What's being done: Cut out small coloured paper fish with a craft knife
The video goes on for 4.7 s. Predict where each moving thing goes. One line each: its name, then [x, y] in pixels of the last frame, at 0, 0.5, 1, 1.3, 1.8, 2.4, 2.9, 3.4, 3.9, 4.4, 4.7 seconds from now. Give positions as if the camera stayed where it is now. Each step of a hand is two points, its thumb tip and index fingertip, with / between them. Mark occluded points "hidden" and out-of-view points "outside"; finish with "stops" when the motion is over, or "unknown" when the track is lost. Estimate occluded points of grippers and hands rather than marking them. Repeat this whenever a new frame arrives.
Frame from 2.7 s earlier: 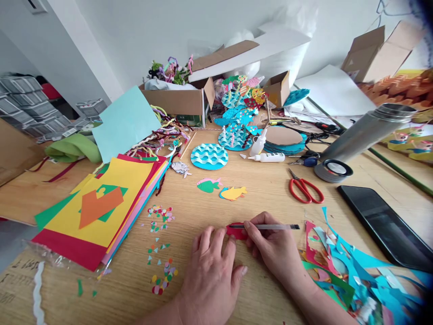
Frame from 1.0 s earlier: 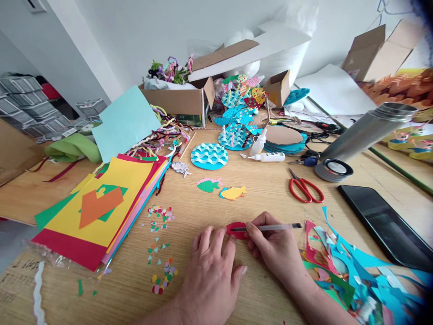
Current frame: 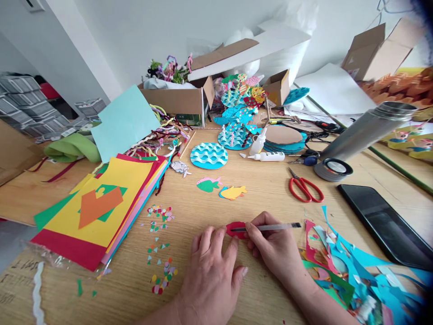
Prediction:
slim silver craft knife: [266, 227] [266, 228] [265, 228] [265, 228] [264, 228] [277, 228] [264, 224] stops
right hand: [242, 221]/[252, 233] [241, 223]/[252, 233] [243, 222]/[251, 234] [242, 222]/[251, 234] [242, 222]/[250, 235] [252, 218]/[257, 230] [242, 218]/[248, 228] stops

